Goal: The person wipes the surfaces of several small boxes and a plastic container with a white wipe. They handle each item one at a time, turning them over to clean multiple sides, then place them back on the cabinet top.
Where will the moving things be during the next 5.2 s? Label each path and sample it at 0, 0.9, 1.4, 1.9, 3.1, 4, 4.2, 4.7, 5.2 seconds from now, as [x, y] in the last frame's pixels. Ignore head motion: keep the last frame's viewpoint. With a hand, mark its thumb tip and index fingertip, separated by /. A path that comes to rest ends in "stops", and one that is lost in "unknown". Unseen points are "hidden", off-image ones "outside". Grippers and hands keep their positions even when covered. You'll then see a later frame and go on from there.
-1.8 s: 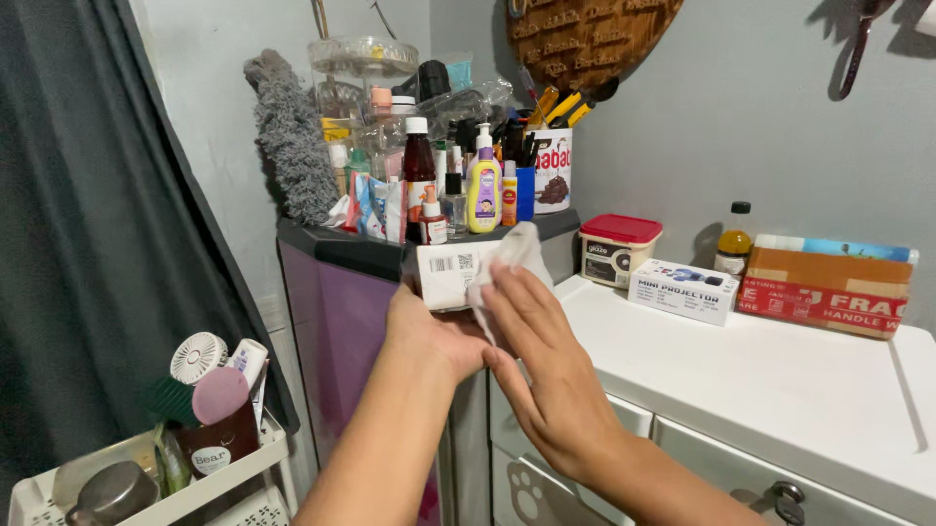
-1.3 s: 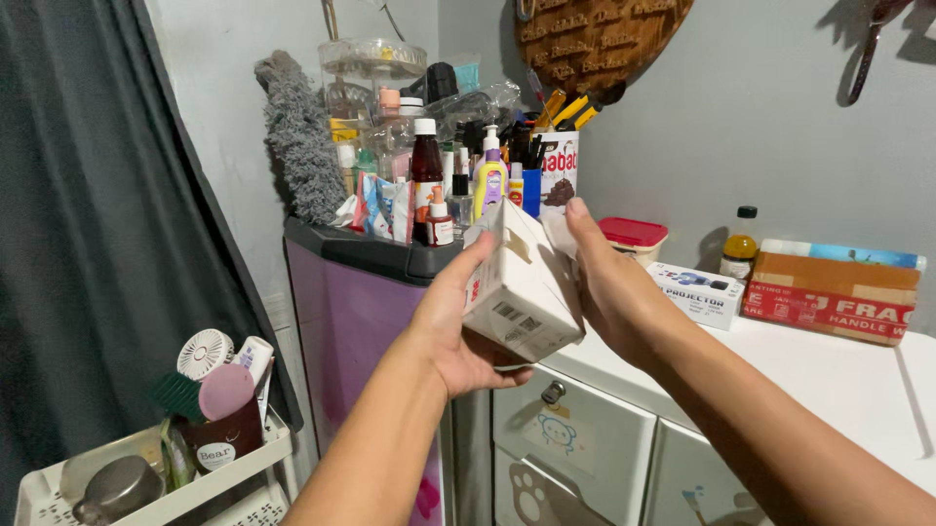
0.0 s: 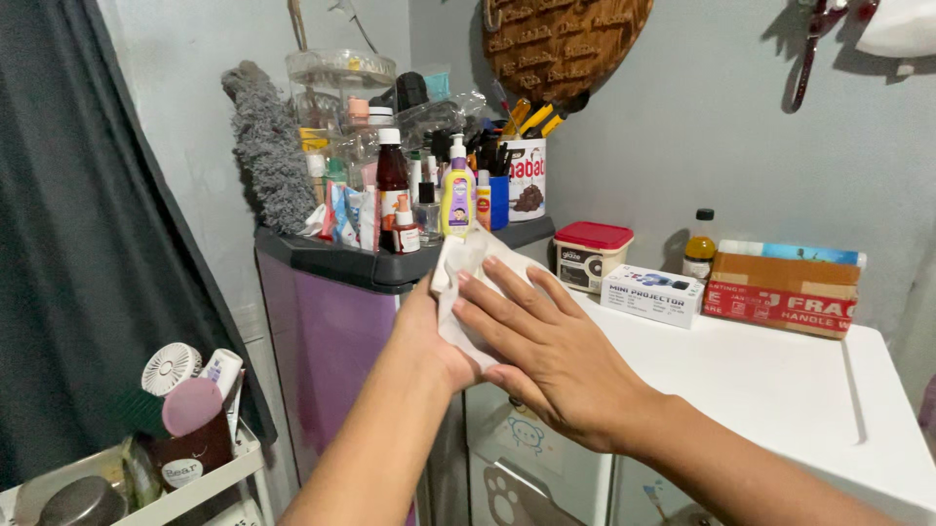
small white swabs box: [465, 304] [635, 304] [636, 265] [667, 270] [657, 269] [649, 275] [653, 274] [656, 273] [662, 272]
white wipe: [471, 285] [654, 390] [739, 339] [801, 314] [702, 299] [657, 272] [677, 277] [665, 274] [658, 269]
left hand: [450, 250]/[496, 240] [658, 280]/[551, 266] [641, 292]/[606, 232] [653, 291]/[665, 245] [635, 288]/[636, 222] [643, 294]/[629, 218] [645, 293]/[627, 218] [643, 294]/[628, 221] [641, 296]/[631, 226]
right hand: [494, 368]/[466, 294] [670, 298]/[626, 306] [744, 303]/[730, 292] [792, 278]/[793, 278] [670, 257]/[666, 259] [634, 261]/[634, 258] [651, 261]/[647, 260] [657, 266]/[650, 259] [676, 272]/[644, 262]

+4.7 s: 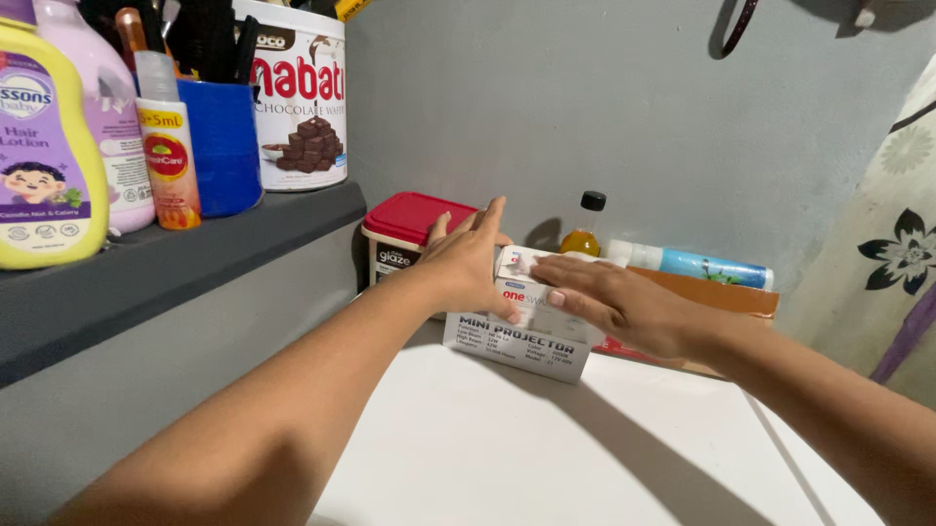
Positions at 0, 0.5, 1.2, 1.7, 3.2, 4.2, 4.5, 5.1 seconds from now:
small white swabs box: [535, 292] [542, 287] [539, 287] [539, 290] [528, 282] [537, 289] [546, 290] [554, 292]
white wipe: [556, 304] [546, 296] [561, 315] [556, 295] [520, 285] [597, 351] [614, 346] [588, 383]
left hand: [516, 330]/[493, 195] [510, 329]/[496, 202] [517, 331]/[498, 206] [515, 330]/[501, 208] [467, 309]/[526, 257] [473, 305]/[526, 258] [480, 304]/[535, 255] [517, 312]/[545, 253]
right hand: [550, 296]/[528, 267] [575, 305]/[523, 279] [572, 296]/[560, 276] [555, 277]/[538, 270] [537, 338]/[513, 315] [627, 358]/[612, 349] [653, 351]/[638, 347] [601, 387]/[570, 365]

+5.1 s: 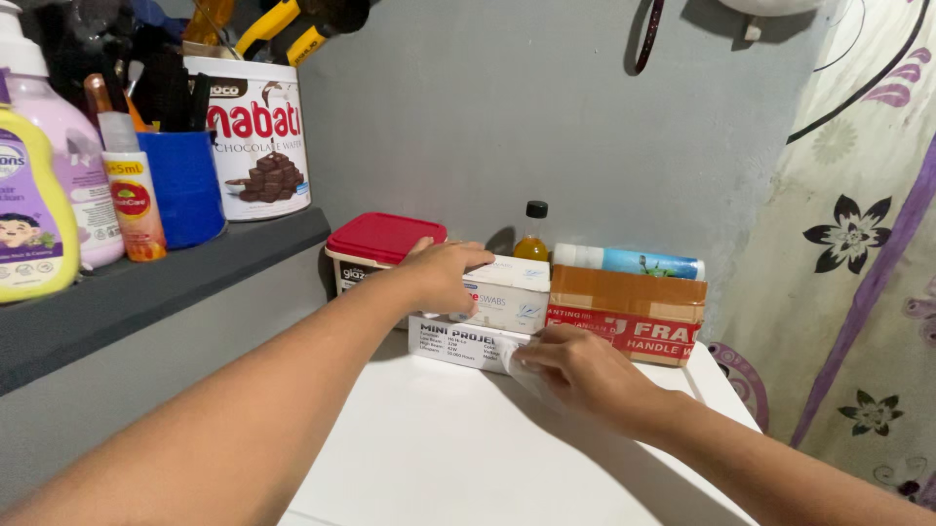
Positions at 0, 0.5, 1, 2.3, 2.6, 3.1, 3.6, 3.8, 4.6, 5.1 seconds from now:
small white swabs box: [502, 294] [503, 301] [503, 294] [502, 292] [500, 293] [470, 248] [364, 300] [367, 308] [493, 291] [515, 271]
white wipe: [532, 371] [570, 379] [610, 391] [628, 433] stops
cardboard box with red fragile tape: [626, 313] [626, 313] [626, 313] [620, 313] [620, 316] [655, 318] [567, 273] [517, 281] [509, 291] [509, 291]
blue and white bottle: [629, 262] [629, 262] [629, 262] [629, 262] [629, 262] [673, 266] [593, 215] [541, 226] [597, 237] [597, 237]
left hand: [468, 314]/[492, 259] [467, 322]/[473, 287] [503, 343]/[482, 319] [484, 316]/[496, 238] [480, 311]/[506, 243] [456, 272]/[468, 189] [357, 331]/[373, 228] [358, 339]/[375, 231] [478, 326]/[494, 217] [492, 304]/[519, 197]
right hand: [544, 373]/[516, 356] [599, 378]/[580, 369] [638, 385]/[616, 371] [673, 333]/[687, 284] [669, 332]/[679, 292] [710, 337]/[714, 308] [632, 295]/[630, 255] [575, 296]/[592, 257] [623, 286]/[601, 255] [614, 233]/[613, 225]

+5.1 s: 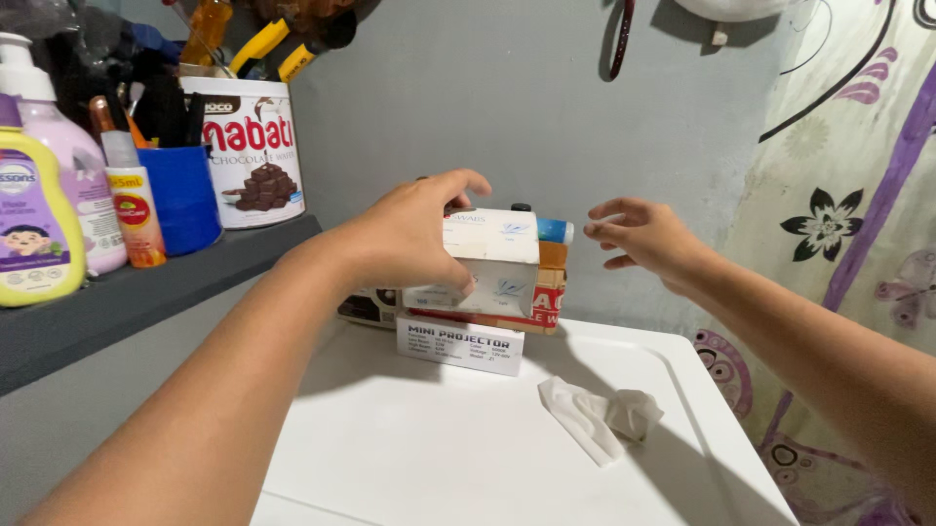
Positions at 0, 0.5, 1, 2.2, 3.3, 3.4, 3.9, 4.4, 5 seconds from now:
small white swabs box: [480, 263] [414, 261] [466, 199] [383, 164] [390, 218] [373, 214] stops
blue and white bottle: [544, 229] [498, 199] [582, 177] [510, 186] [490, 235] [490, 237] [485, 223] [468, 124] [471, 208]
left hand: [461, 295]/[485, 195] [414, 293]/[425, 191] [453, 227]/[468, 166] [377, 186]/[378, 135] [383, 217]/[404, 186] [411, 226]/[425, 208] [475, 291]/[466, 267] [468, 111]/[444, 82] [460, 230]/[459, 191]
right hand: [586, 226]/[588, 219] [574, 212]/[573, 213] [656, 206]/[648, 203] [606, 226]/[600, 214] [564, 259]/[562, 238] [563, 261]/[563, 240] [564, 236]/[560, 227] [535, 184]/[519, 189] [527, 231]/[536, 226]

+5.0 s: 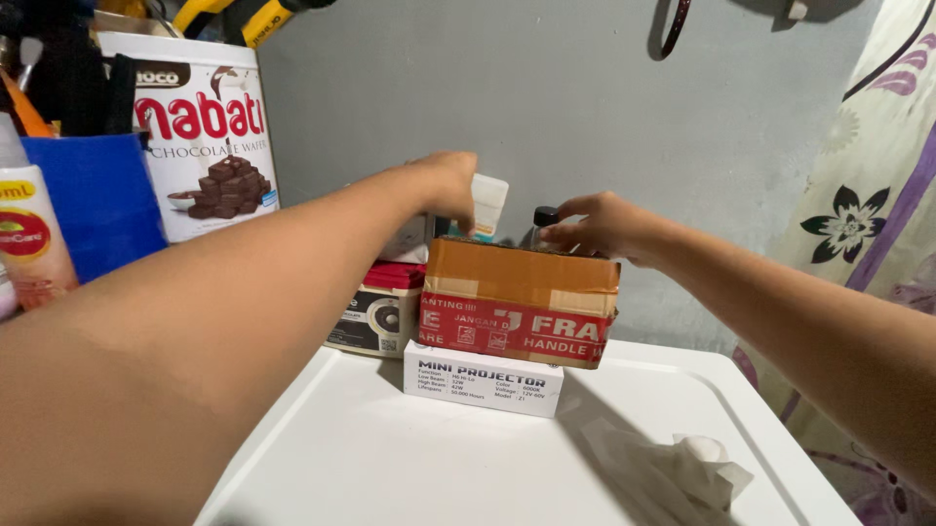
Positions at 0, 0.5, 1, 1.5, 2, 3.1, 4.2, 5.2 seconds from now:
white wipe: [673, 470] [673, 470] [673, 470] [673, 470] [628, 395] [453, 381] [353, 390] [529, 469]
yellow oil bottle with black cap: [544, 225] [513, 217] stops
left hand: [466, 234]/[463, 186] [460, 228]/[466, 190] [475, 193]/[478, 167] [430, 372]/[425, 365] [471, 406]/[478, 366] [315, 384]/[327, 361] [261, 416]/[273, 387] [338, 457]/[345, 426]
right hand: [548, 236]/[555, 228] [510, 231]/[516, 231] [583, 212]/[583, 218] [623, 324]/[622, 310] [652, 387]/[633, 381] [492, 389]/[467, 371] [397, 415]/[359, 397] [554, 473]/[521, 458]

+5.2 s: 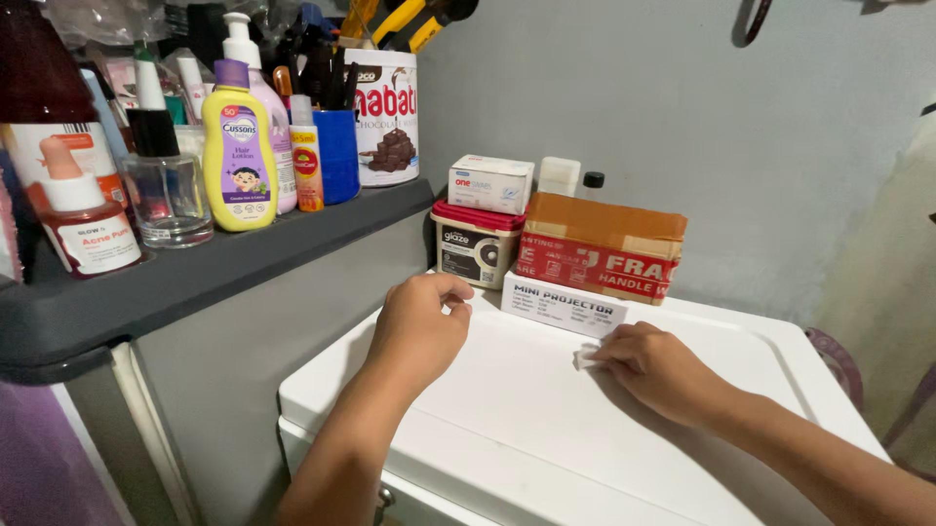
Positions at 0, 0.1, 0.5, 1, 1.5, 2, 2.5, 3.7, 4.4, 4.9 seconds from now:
white wipe: [588, 357] [609, 379] [731, 347] [626, 484] [661, 443] [610, 340] [417, 396] [375, 391] outside outside
left hand: [463, 306]/[467, 294] [481, 316]/[484, 303] [552, 371]/[550, 350] [570, 461]/[551, 415] [499, 423]/[484, 383] [385, 366]/[380, 338] [374, 349]/[360, 310] [310, 369]/[308, 334] outside outside
right hand: [608, 368]/[584, 357] [622, 387]/[601, 375] [760, 352]/[727, 340] [678, 480]/[648, 465] [661, 463]/[665, 451] [622, 339]/[611, 330] [454, 400]/[434, 394] [403, 390]/[378, 390] outside outside

